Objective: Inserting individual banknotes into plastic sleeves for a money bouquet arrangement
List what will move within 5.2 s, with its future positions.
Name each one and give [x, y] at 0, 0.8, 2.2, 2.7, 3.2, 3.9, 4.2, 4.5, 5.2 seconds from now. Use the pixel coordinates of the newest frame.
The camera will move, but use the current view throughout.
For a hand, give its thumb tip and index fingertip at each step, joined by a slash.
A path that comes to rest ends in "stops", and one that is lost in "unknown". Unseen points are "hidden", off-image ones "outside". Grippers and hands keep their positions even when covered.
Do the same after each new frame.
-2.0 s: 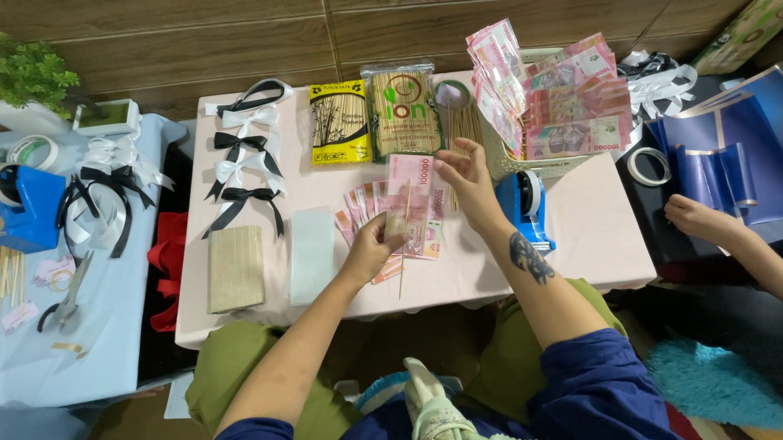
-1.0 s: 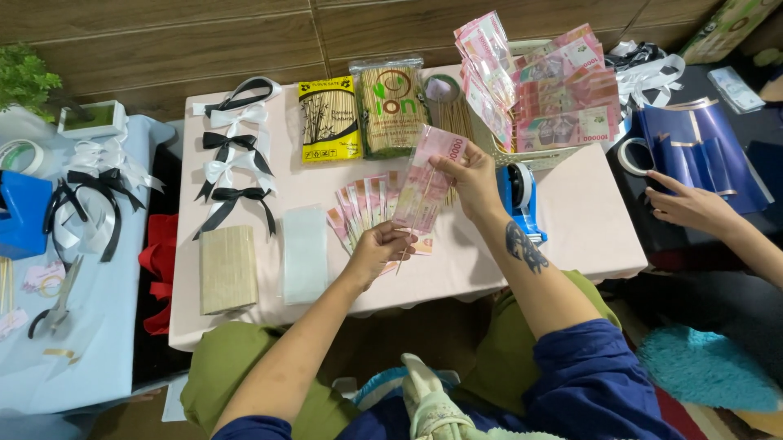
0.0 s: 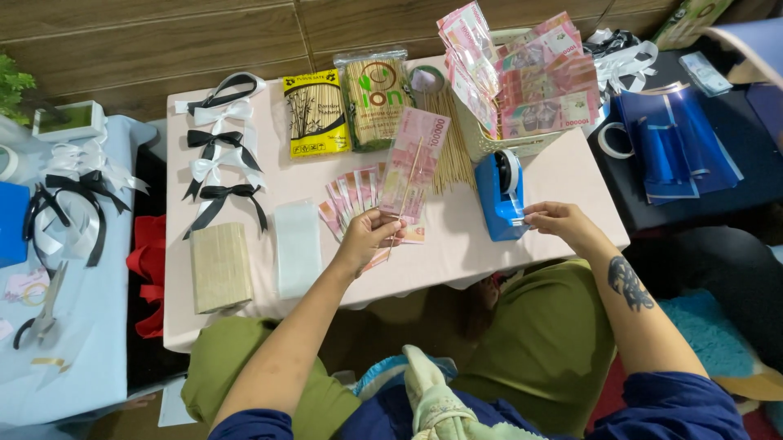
sleeved pink banknote on a skewer: [414, 164] [416, 162] [411, 157] [418, 164] [428, 165] [403, 154] [405, 152] [406, 152] [396, 151]
small piece of clear tape: [519, 221] [524, 220] [494, 253] hidden hidden hidden hidden hidden hidden
left hand: [401, 225]/[400, 215] [401, 224]/[402, 214] [397, 219]/[396, 209] [404, 227]/[403, 217] [406, 226]/[405, 214] [394, 217]/[391, 207] stops
right hand: [526, 221]/[525, 213] [526, 213]/[526, 213] [493, 256]/[488, 259] [432, 147]/[450, 117] [436, 149]/[449, 126] [400, 206]/[399, 200] [395, 202]/[398, 199] [395, 203]/[399, 199] [388, 199]/[408, 157]

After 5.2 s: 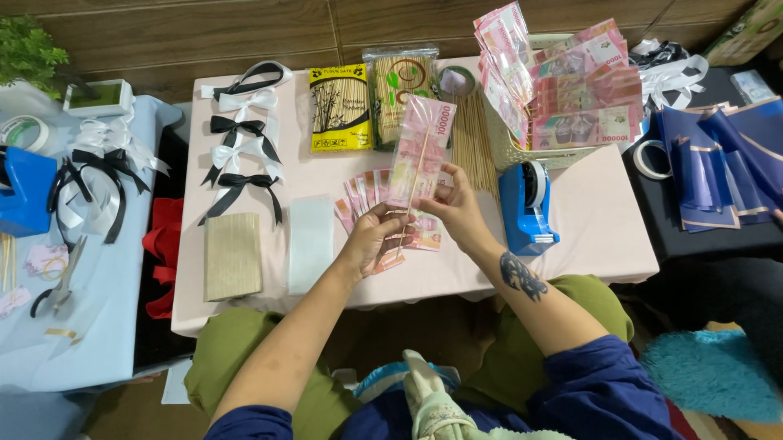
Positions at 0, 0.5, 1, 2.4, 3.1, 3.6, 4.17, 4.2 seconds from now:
sleeved pink banknote on a skewer: [421, 154] [409, 163] [405, 164] [437, 193] [651, 118] [645, 111] [603, 117] [595, 118]
left hand: [409, 220]/[407, 208] [405, 211]/[403, 207] [406, 210]/[406, 206] [413, 225]/[415, 227] [375, 199]/[374, 182] [364, 203]/[365, 189] [365, 206]/[370, 197] [365, 206]/[370, 197]
right hand: [408, 204]/[432, 162] [400, 216]/[419, 171] [404, 216]/[415, 179] [446, 176]/[454, 175] [678, 110]/[682, 109] [666, 112]/[688, 93] [626, 108]/[631, 124] [621, 109]/[627, 129]

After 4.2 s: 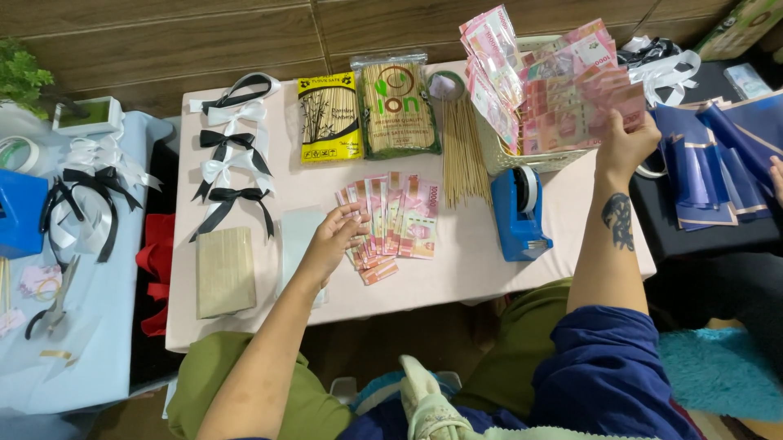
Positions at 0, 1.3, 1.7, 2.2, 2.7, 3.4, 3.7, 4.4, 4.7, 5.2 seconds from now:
sleeved pink banknote on a skewer: [589, 121] [573, 131] [577, 138] stops
clear plastic sleeve: hidden hidden [306, 258] [306, 258] [306, 258] [306, 259] [302, 262] [343, 220] [360, 222] [364, 219]
left hand: [358, 218]/[363, 208] [350, 215]/[355, 206] [283, 211]/[285, 203] [293, 233]/[276, 235] [280, 245]/[284, 237] [279, 239]/[285, 237] [277, 234]/[276, 233] [318, 206]/[309, 197] [336, 208]/[328, 201] [332, 214]/[347, 197]
right hand: [615, 110]/[622, 130] [615, 126]/[624, 117] [620, 129]/[634, 122] [613, 136]/[624, 127] [609, 138]/[618, 129] [606, 137]/[617, 127] [605, 138]/[615, 128] [416, 212]/[412, 204] [395, 235]/[394, 221] [404, 228]/[403, 216]

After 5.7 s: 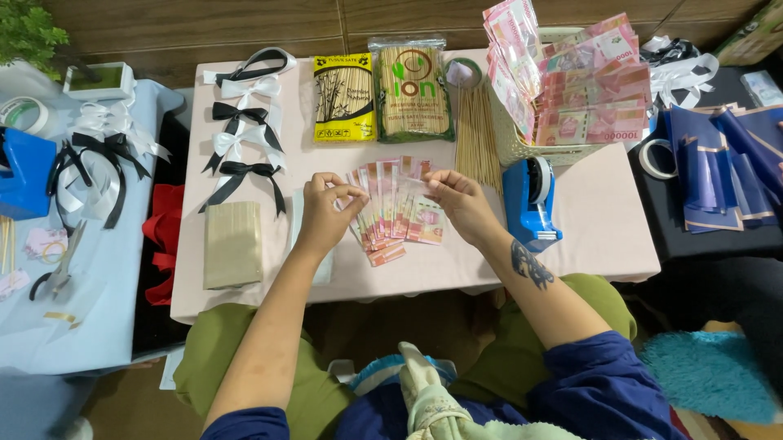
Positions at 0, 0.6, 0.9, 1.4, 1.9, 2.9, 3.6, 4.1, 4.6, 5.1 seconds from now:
clear plastic sleeve: [385, 193] [393, 204] [389, 215] [386, 217] [383, 217] [389, 184] [341, 184] stops
left hand: [365, 200]/[361, 197] [368, 217]/[373, 212] [373, 225]/[371, 224] [368, 224]/[366, 225] [367, 222]/[364, 225] [359, 179]/[368, 164] [334, 170]/[340, 157] stops
right hand: [429, 182]/[430, 179] [443, 180]/[442, 172] [426, 209]/[416, 205] [421, 241]/[416, 218] [422, 221]/[418, 216] [433, 191]/[436, 183] [428, 221]/[440, 217] [418, 220]/[455, 204] [434, 221]/[449, 195] [452, 228]/[459, 201]

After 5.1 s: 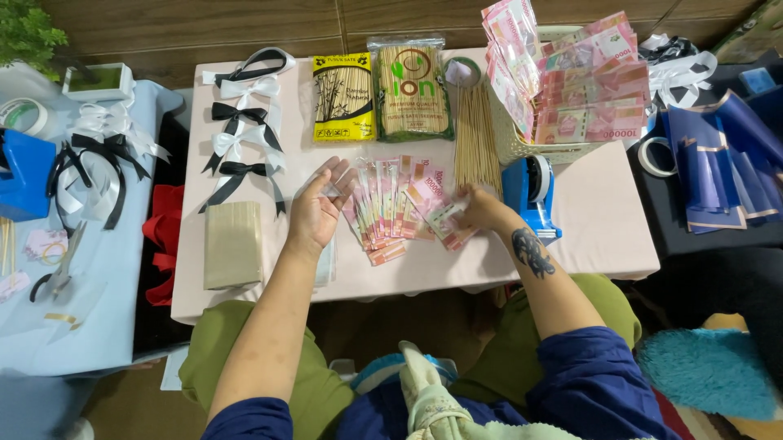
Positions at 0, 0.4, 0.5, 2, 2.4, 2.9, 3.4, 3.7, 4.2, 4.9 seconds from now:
clear plastic sleeve: [335, 185] [333, 186] [333, 186] [331, 189] [331, 188] [328, 188] [325, 187] [326, 187] [324, 180] [318, 180]
pink 100000 rupiah banknote: [440, 213] [434, 200] [434, 195] [428, 176] [416, 175] [410, 180] [399, 192] [402, 189] [410, 181] [395, 196]
left hand: [328, 172]/[336, 159] [325, 171]/[328, 161] [325, 170]/[327, 161] [339, 173]/[334, 167] [338, 173]/[332, 170] [347, 180]/[334, 169] stops
right hand: [451, 228]/[458, 202] [452, 215]/[456, 188] [452, 208]/[457, 183] [451, 186]/[456, 178] [440, 191]/[449, 185] [434, 196]/[441, 190] [421, 206]/[427, 198] [426, 204]/[431, 193] [431, 200]/[439, 193] [418, 209]/[422, 196]

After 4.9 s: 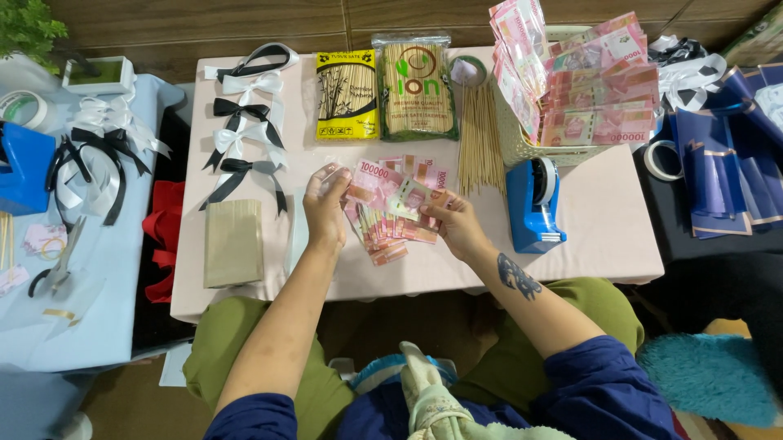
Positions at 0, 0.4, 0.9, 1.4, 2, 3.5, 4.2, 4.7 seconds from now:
clear plastic sleeve: [319, 177] [317, 175] [311, 172] [309, 169] [326, 175] [359, 185] [362, 186] [365, 192]
pink 100000 rupiah banknote: [398, 194] [395, 197] [394, 196] [399, 199] [397, 195] [375, 189] [373, 190] [369, 192]
left hand: [350, 172]/[336, 165] [355, 174]/[337, 167] [357, 174]/[336, 163] [362, 180]/[337, 168] [361, 186]/[353, 173] [373, 193]/[363, 191] [363, 181]/[361, 186] [372, 190]/[370, 192]
right hand: [420, 208]/[424, 195] [418, 209]/[422, 198] [422, 210]/[424, 197] [419, 210]/[422, 199] [420, 206]/[422, 194] [415, 204]/[417, 202] stops

